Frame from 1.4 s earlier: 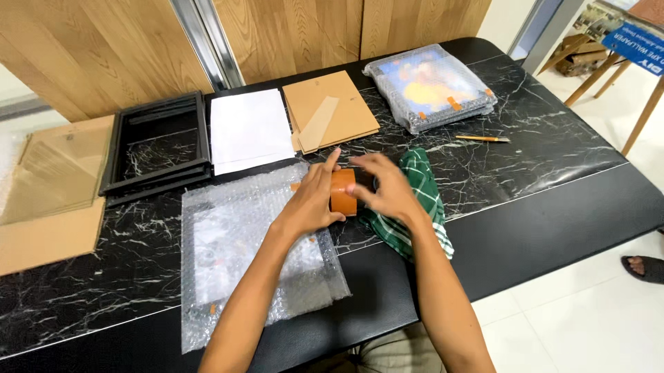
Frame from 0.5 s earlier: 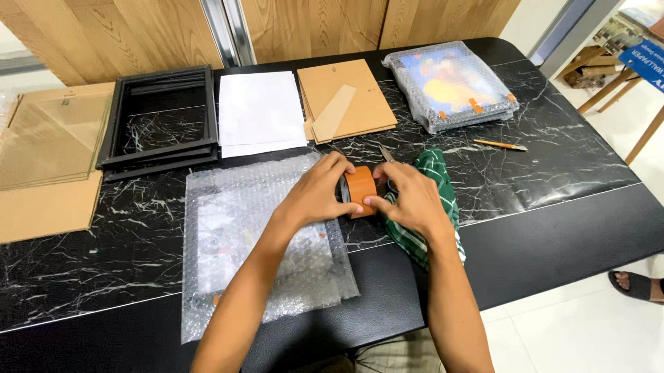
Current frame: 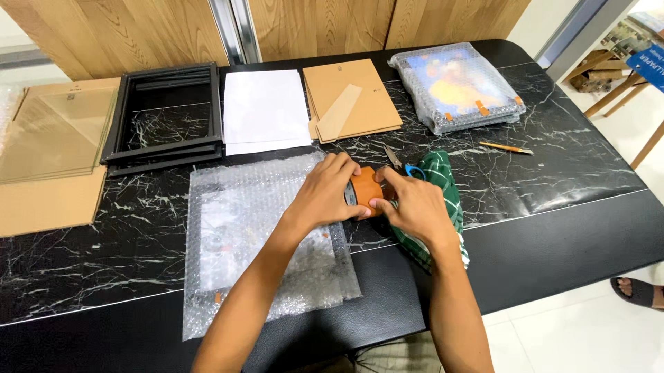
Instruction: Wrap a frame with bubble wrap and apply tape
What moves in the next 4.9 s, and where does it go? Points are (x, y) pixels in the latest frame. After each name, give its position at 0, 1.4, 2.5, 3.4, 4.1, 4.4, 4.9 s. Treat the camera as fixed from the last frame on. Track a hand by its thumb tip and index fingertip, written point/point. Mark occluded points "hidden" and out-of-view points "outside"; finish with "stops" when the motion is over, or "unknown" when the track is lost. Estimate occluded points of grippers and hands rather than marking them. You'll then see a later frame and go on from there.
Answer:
orange-brown packing tape roll: (366, 193) (365, 194) (363, 191) (363, 193) (364, 194) (363, 192) (374, 204)
blue-handled scissors: (403, 167) (403, 167) (403, 167) (403, 167) (406, 175) (426, 177) (418, 195)
green plaid cloth: (441, 202) (441, 202) (441, 202) (441, 202) (433, 223) (442, 234) (442, 234)
left hand: (367, 217)/(358, 177) (364, 213)/(360, 175) (364, 205)/(369, 169) (365, 186)/(369, 163) (363, 177)/(362, 178) (364, 175)/(363, 176) (372, 179)/(367, 181)
right hand: (373, 202)/(376, 181) (383, 185)/(381, 182) (375, 175)/(376, 178) (377, 173)/(376, 175) (404, 189)/(417, 181) (422, 199)/(430, 175) (389, 202)/(401, 177)

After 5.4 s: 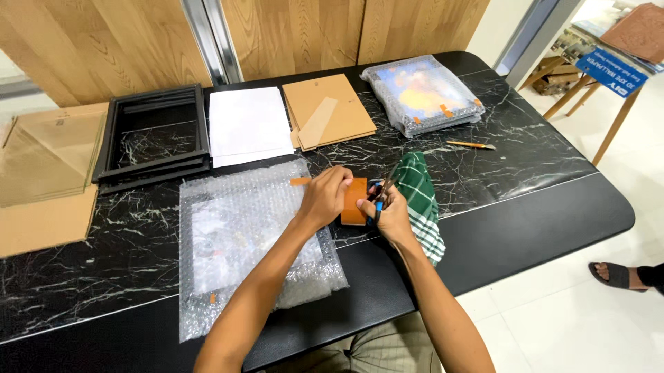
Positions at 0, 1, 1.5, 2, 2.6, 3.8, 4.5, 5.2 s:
blue-handled scissors: (381, 196) (397, 190) (394, 188) (392, 187) (398, 188) (390, 189) (404, 182) (397, 179)
short orange tape strip: hidden hidden hidden hidden hidden (354, 187) (341, 167) (331, 165)
left hand: (351, 177)/(351, 184) (353, 204)/(356, 186) (351, 205)/(353, 185) (350, 205)/(353, 185) (351, 205)/(354, 184) (351, 207)/(353, 187) (348, 203)/(341, 166) (334, 193)/(331, 162)
right hand: (356, 201)/(369, 191) (411, 204)/(401, 188) (406, 201)/(395, 189) (407, 198)/(396, 189) (413, 203)/(403, 187) (399, 204)/(391, 191) (413, 195)/(418, 180) (406, 174)/(412, 170)

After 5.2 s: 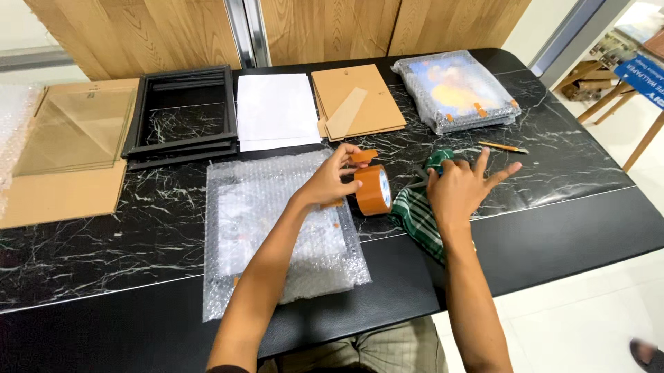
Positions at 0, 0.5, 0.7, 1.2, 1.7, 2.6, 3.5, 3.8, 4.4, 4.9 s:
orange-brown packing tape roll: (373, 191) (365, 189) (363, 188) (366, 187) (365, 190) (365, 190) (368, 193) (372, 199) (376, 219) (373, 221)
blue-handled scissors: (425, 176) (410, 191) (403, 198) (382, 218) stops
short orange tape strip: (363, 156) (350, 159) (358, 147) (365, 222) (346, 258) (337, 261) (347, 262) stops
left hand: (362, 186)/(360, 154) (350, 181)/(354, 153) (349, 180)/(355, 147) (341, 177)/(355, 163) (326, 266)/(325, 252) (340, 261)/(332, 261) (354, 225)/(345, 201) (380, 241)/(343, 169) (366, 259)/(373, 196) (368, 237)/(369, 221)
right hand: (436, 172)/(442, 168) (355, 154)/(359, 150) (370, 143)/(370, 145) (374, 220)/(376, 218) (359, 255)/(356, 250) (351, 256)/(362, 253) (369, 206)/(372, 199) (381, 223)/(380, 211) (379, 236)/(395, 198) (373, 238)/(387, 208)

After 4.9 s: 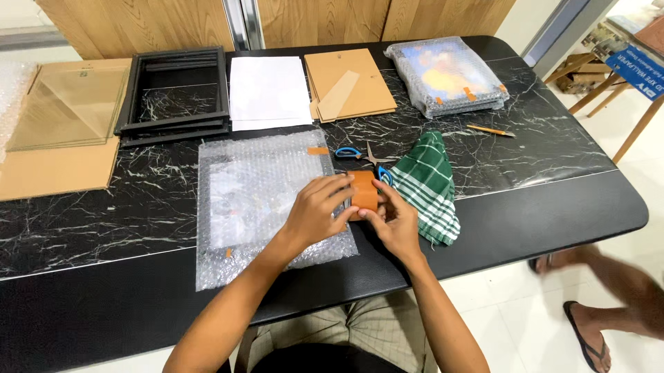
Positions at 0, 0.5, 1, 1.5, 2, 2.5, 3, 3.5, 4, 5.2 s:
left hand: (356, 207)/(358, 192) (357, 206)/(355, 187) (358, 207)/(355, 186) (358, 210)/(355, 187) (357, 210)/(355, 188) (356, 210)/(355, 187) (359, 211)/(357, 187) (357, 208)/(356, 183) (356, 208)/(362, 198) (365, 192)/(358, 194)
right hand: (362, 211)/(376, 181) (362, 214)/(378, 198) (362, 213)/(377, 210) (365, 214)/(373, 197) (378, 204)/(374, 202) (383, 197)/(381, 195) (368, 201)/(375, 192) (374, 194)/(374, 194) (369, 203)/(376, 201) (369, 193)/(370, 193)

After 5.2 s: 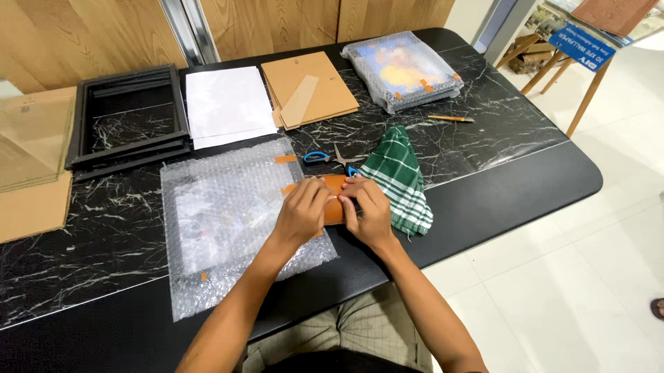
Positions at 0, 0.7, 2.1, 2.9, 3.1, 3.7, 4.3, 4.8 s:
blue-handled scissors: (338, 162) (338, 162) (335, 152) (380, 171) (377, 177) (369, 178) (370, 177) (386, 169)
left hand: (335, 194)/(329, 196) (334, 183)/(334, 185) (313, 176)/(313, 178) (326, 180)/(327, 177) (327, 181)/(328, 177) (328, 188)/(329, 178) (329, 190)/(329, 180) (328, 183)/(329, 180)
right hand: (339, 194)/(340, 194) (340, 182)/(341, 182) (332, 160)/(352, 146) (394, 184)/(384, 169) (392, 187)/(380, 173) (384, 181)/(373, 173) (385, 185)/(375, 176) (397, 181)/(395, 164)

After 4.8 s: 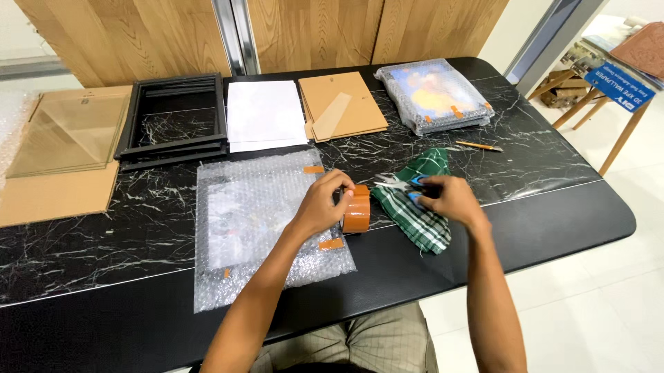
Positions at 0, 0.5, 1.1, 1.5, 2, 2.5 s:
orange-brown packing tape roll: (356, 210) (355, 209) (361, 156) stops
short orange tape strip: (359, 190) (357, 181) (319, 170) (320, 179) (332, 166) (329, 190)
left hand: (351, 195)/(353, 192) (349, 184)/(351, 181) (308, 176)/(312, 171) (317, 184)/(321, 180) (241, 186)/(228, 180) (207, 215)/(201, 210)
right hand: (419, 200)/(417, 183) (352, 217)/(358, 207) (349, 170)/(356, 158) (323, 179)/(324, 175) (338, 175)/(338, 169) (326, 198)/(347, 165)

